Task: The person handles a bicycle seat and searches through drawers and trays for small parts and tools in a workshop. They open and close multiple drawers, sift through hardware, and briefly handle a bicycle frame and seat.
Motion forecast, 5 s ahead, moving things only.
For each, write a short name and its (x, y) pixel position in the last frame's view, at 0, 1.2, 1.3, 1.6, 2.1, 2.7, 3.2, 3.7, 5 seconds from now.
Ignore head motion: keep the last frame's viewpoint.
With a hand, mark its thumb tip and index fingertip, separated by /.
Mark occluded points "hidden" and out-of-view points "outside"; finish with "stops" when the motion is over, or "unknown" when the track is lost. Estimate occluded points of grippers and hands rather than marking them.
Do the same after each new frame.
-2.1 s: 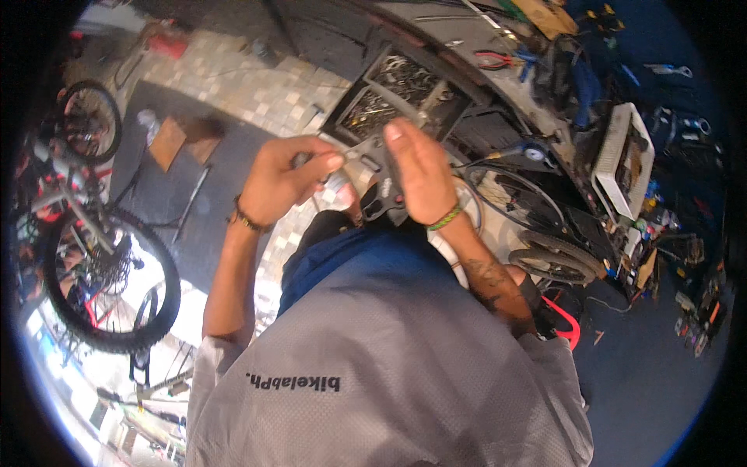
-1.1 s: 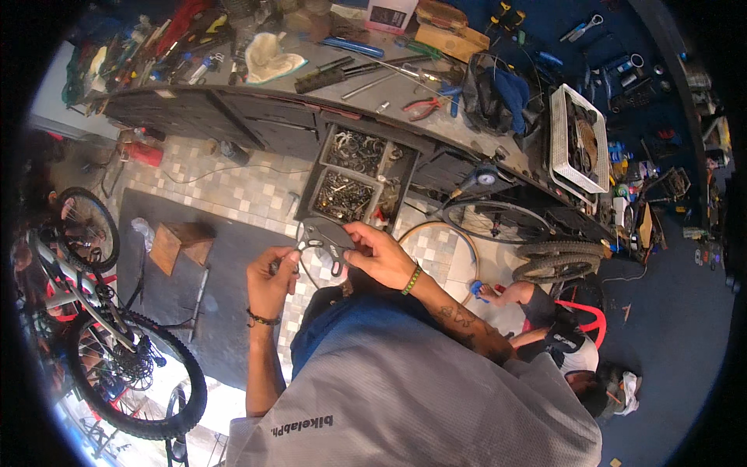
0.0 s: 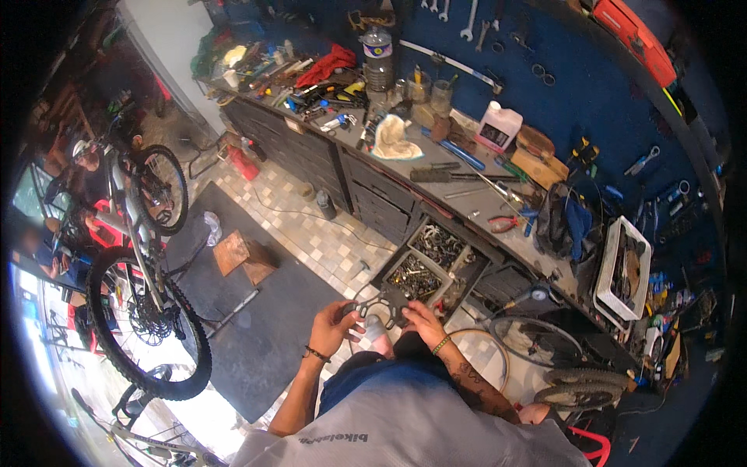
black MRP chain guide: (386, 307) (302, 332) (296, 295) (273, 268) (265, 194) (312, 101) hidden hidden hidden
thin metal hex key: (350, 332) hidden hidden hidden hidden (223, 151) hidden hidden hidden
dark drawer of bolts and hardware: (427, 266) (444, 254) (436, 244) (436, 244) hidden hidden hidden hidden hidden
yellow tray of bike parts: hidden hidden hidden (220, 99) (220, 99) (220, 99) (219, 104) (219, 104) (208, 119)
left hand: (356, 315)/(354, 304) (300, 339)/(297, 337) (286, 316)/(280, 317) (263, 282)/(263, 286) (243, 196)/(248, 197) (217, 142)/(223, 144) (219, 118)/(223, 117) (216, 107)/(226, 111) (188, 158)/(194, 159)
right hand: (405, 311)/(401, 307) (489, 244)/(466, 237) (485, 239)/(463, 247) (403, 243)/(404, 250) (277, 189)/(281, 195) (315, 93)/(318, 94) (294, 97)/(311, 90) (253, 212)/(260, 209) (209, 128)/(212, 126)

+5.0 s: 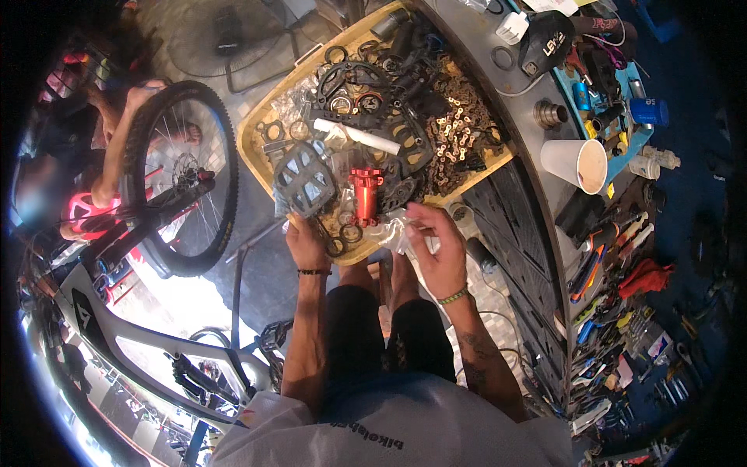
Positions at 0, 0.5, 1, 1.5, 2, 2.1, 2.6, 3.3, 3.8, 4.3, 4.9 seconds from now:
yellow tray of bike parts: (376, 126) (377, 131) (369, 133) (365, 148) (368, 164) (369, 162) (357, 162) (375, 162) (377, 163) (378, 165) (353, 157)
red bike stem: (366, 194) (366, 192) (344, 186) (329, 124) stops
black ribbed bash guard: (400, 184) (400, 184) (400, 184) (381, 192) (372, 139) (369, 132) (376, 161) (393, 151) stops
clear zip bag: (392, 233) (392, 233) (392, 233) (392, 233) (392, 233) (392, 233) (392, 233) (359, 232) (357, 248) stops
left hand: (295, 211)/(310, 204) (303, 210)/(311, 202) (300, 217)/(306, 205) (296, 218)/(303, 206) (290, 215)/(302, 207) (290, 216)/(300, 206) (267, 224)/(292, 200) (272, 220)/(307, 205) (276, 219)/(309, 203) (284, 218)/(307, 207) (309, 231)/(305, 218)
right hand: (414, 233)/(419, 211) (373, 227)/(387, 202) (328, 220)/(348, 202) (401, 211)/(398, 172) (400, 156)/(394, 127) (398, 148)/(391, 120) (397, 185)/(398, 156) (386, 250)/(389, 224) (369, 264)/(375, 247) (444, 183)/(456, 150) (479, 159)/(483, 141)

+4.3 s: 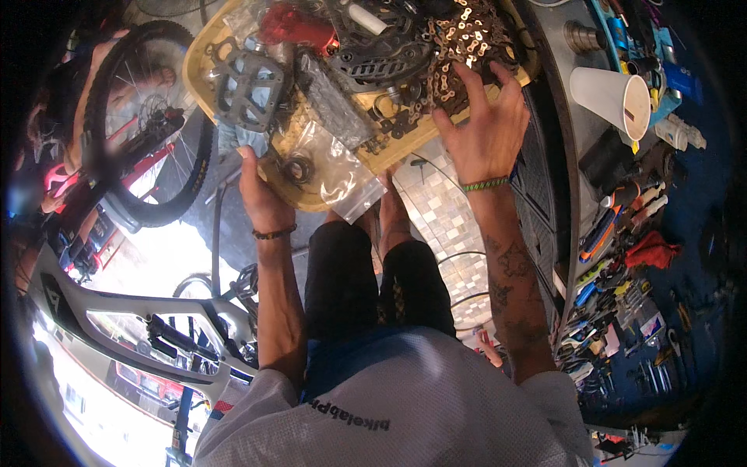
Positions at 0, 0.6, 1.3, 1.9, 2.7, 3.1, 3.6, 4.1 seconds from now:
yellow tray of bike parts: (357, 76) (340, 66) (340, 52) (343, 51) (341, 47) (346, 48) (351, 45) (352, 43)
red bike stem: (294, 28) (294, 28) (294, 28) (286, 29) (311, 138) stops
short white tube: (365, 19) (365, 19) (365, 19) (365, 19) (365, 19) (317, 10) (301, 75) (276, 72)
black platform pedal: outside outside outside outside outside outside (326, 61) (310, 63)
left hand: (246, 151)/(274, 136) (279, 165)/(272, 150) (266, 150)/(286, 143) (267, 147)/(283, 135) stops
right hand: (442, 106)/(459, 66) (488, 81)/(493, 61) (444, 112)/(490, 58) (304, 57)/outside (293, 121)/(307, 61) (304, 14)/outside (329, 87)/(309, 48) (325, 117)/(303, 90)

